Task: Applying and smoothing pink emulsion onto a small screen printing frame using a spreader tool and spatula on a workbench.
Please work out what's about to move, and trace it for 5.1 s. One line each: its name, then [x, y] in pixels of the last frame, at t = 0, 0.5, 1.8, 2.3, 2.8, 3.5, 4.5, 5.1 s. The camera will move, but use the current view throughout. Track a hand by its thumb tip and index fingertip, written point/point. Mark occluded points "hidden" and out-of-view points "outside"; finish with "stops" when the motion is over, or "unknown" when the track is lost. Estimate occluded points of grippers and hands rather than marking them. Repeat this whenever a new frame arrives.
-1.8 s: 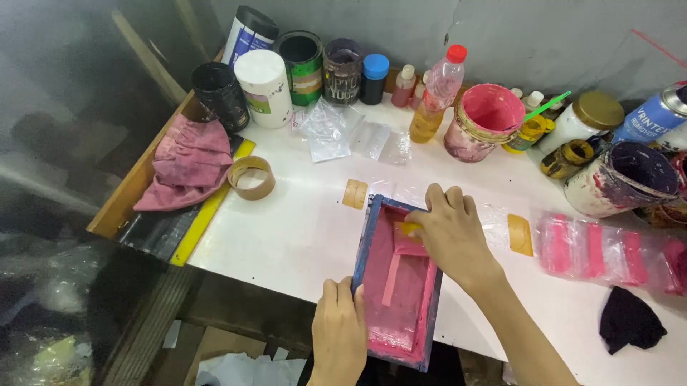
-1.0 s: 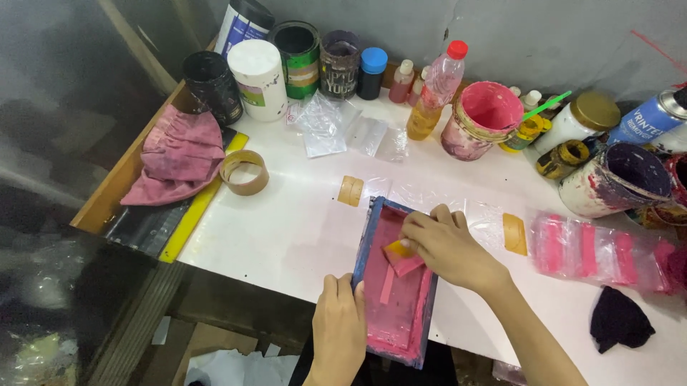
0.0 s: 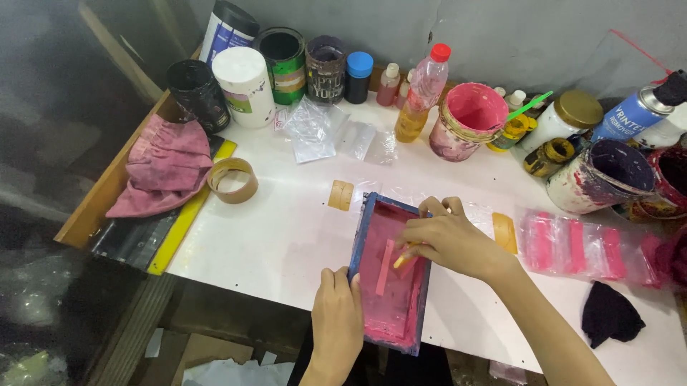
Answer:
blue screen printing frame with pink mesh: [390, 274] [393, 266] [367, 201] [364, 202] [365, 203] [362, 208] [334, 225] [357, 209]
small yellow squeegee with pink edge: [405, 259] [419, 263] [375, 208] [401, 203] [400, 203] [397, 210] [361, 108] [400, 198]
left hand: [356, 279]/[351, 272] [353, 276]/[351, 269] [334, 206]/[332, 210] [331, 201]/[328, 200] [334, 201]/[332, 200] [331, 213]/[332, 205] [299, 232]/[301, 224] [323, 212]/[326, 208]
right hand: [402, 250]/[399, 251] [424, 276]/[424, 280] [382, 215]/[385, 209] [410, 204]/[411, 199] [409, 204]/[411, 200] [407, 215]/[410, 211] [369, 106]/[370, 106] [410, 204]/[410, 200]

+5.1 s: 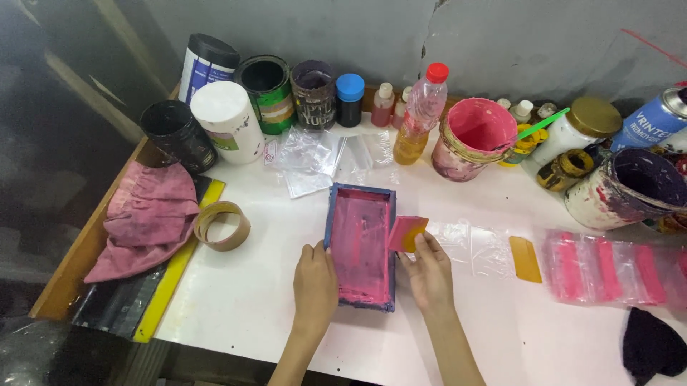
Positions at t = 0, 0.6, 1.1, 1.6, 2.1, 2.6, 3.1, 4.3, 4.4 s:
small yellow squeegee with pink edge: [408, 234] [409, 229] [408, 228] [405, 229] [402, 230] [355, 272] [360, 279] stops
black cloth: [653, 345] [653, 345] [653, 345] [653, 345] [653, 345] [653, 345] [653, 345] [679, 348] [670, 341]
left hand: [324, 253]/[327, 248] [331, 248]/[327, 243] [330, 249]/[324, 240] [329, 249]/[323, 239] [328, 246]/[322, 237] [331, 256]/[336, 241] [343, 270]/[343, 251] [646, 346]/[646, 331] [637, 341]/[642, 329]
right hand: [419, 237]/[418, 233] [418, 228]/[417, 222] [417, 227]/[416, 220] [415, 229]/[414, 220] [412, 230]/[410, 222] [363, 273]/[364, 267] [409, 271]/[393, 275] [667, 346]/[669, 350] [655, 340]/[659, 342]

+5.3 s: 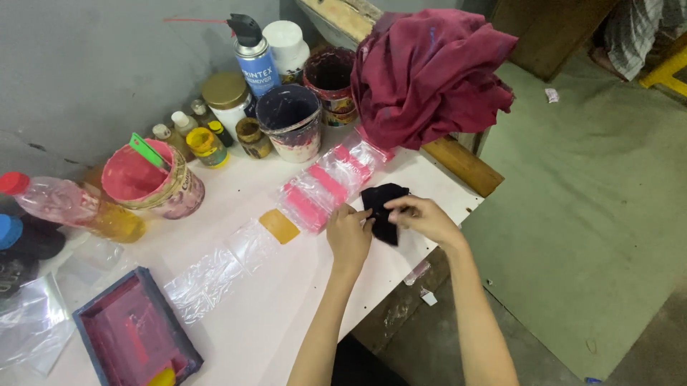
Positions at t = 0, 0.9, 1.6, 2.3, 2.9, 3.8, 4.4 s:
small yellow squeegee with pink edge: [161, 376] [161, 376] [161, 376] outside [150, 362] [136, 315] [146, 329]
black cloth: [383, 207] [366, 224] [348, 239] stops
left hand: [371, 221]/[370, 211] [352, 235]/[352, 232] [224, 353]/[233, 330] outside outside/[95, 371] outside/[79, 368] outside/[83, 369]
right hand: [392, 222]/[386, 207] [375, 241]/[371, 232] [299, 325]/[288, 334] outside [151, 362]/[161, 353] [135, 310]/[142, 312] [151, 329]/[142, 329]

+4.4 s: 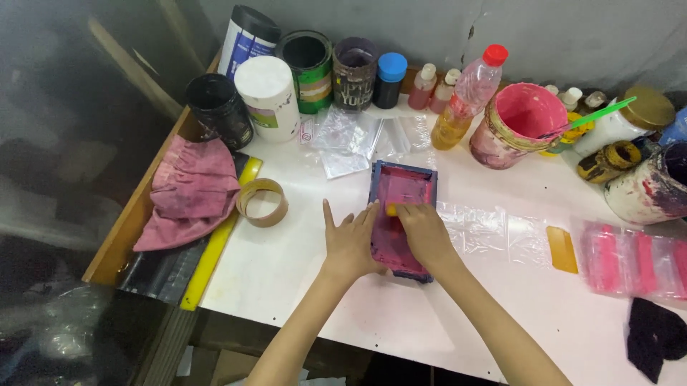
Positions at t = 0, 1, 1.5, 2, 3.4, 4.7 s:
small yellow squeegee with pink edge: [393, 211] [395, 195] [388, 244] [396, 191] [385, 222] [395, 198]
right hand: [405, 217]/[398, 211] [411, 201]/[396, 189] [402, 252]/[391, 241] [407, 195]/[395, 189] [397, 234]/[386, 220] [408, 207]/[393, 197]

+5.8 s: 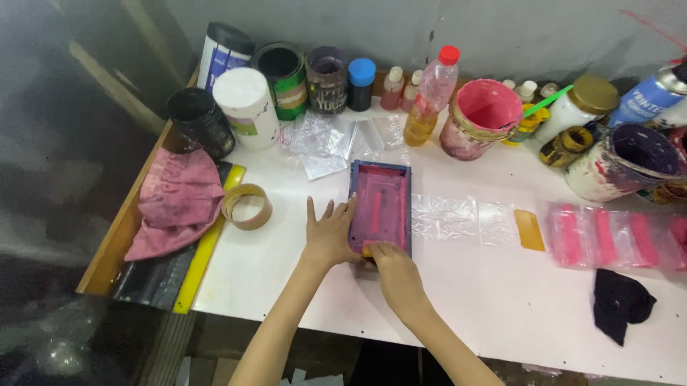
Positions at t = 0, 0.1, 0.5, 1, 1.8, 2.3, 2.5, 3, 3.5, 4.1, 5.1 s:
small yellow squeegee with pink edge: [369, 250] [369, 249] [386, 254] stops
bucket of pink emulsion: [481, 119] [481, 119] [481, 119] [483, 123] [498, 151] [501, 155] [503, 156] [499, 151] [489, 152] stops
green-handled spatula: [531, 110] [531, 110] [531, 110] [546, 107] [534, 177] [544, 175] [547, 172] [564, 168] [564, 164] [440, 190] [412, 211]
left hand: [364, 264]/[355, 199] [365, 269]/[357, 200] [369, 271]/[357, 199] [482, 146]/[472, 150] [455, 174]/[466, 174] [462, 176]/[472, 174] [463, 177]/[473, 175] [456, 171]/[468, 172] [457, 179]/[471, 188] [387, 304]/[396, 297] [352, 233]/[354, 220]
right hand: [378, 258]/[367, 248] [377, 258]/[366, 247] [403, 228]/[408, 206] [523, 104]/[533, 107] [540, 185]/[533, 172] [561, 176]/[549, 170] [579, 177]/[564, 169] [617, 185]/[599, 175] [619, 188]/[603, 176] [474, 194]/[461, 184] [431, 235]/[420, 226]

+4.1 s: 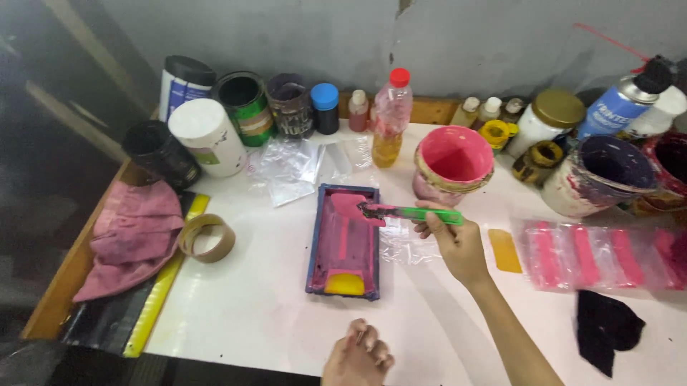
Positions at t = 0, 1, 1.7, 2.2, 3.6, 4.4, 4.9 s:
small yellow squeegee with pink edge: [345, 283] [345, 283] [345, 283] [345, 283] [339, 280] [340, 263] [345, 204]
green-handled spatula: [398, 212] [369, 236] [377, 244] [385, 245] [485, 170] stops
left hand: [351, 337]/[361, 329] [310, 262]/[314, 248] [312, 264]/[316, 255] [311, 264]/[316, 255] [322, 284]/[318, 251] [310, 283]/[323, 221] [301, 263]/[323, 219]
right hand: [429, 216]/[418, 205] [385, 262]/[374, 253] [399, 274]/[385, 264] [401, 271]/[389, 260] [337, 305]/[343, 283] [350, 265]/[352, 262] [354, 200]/[351, 203]

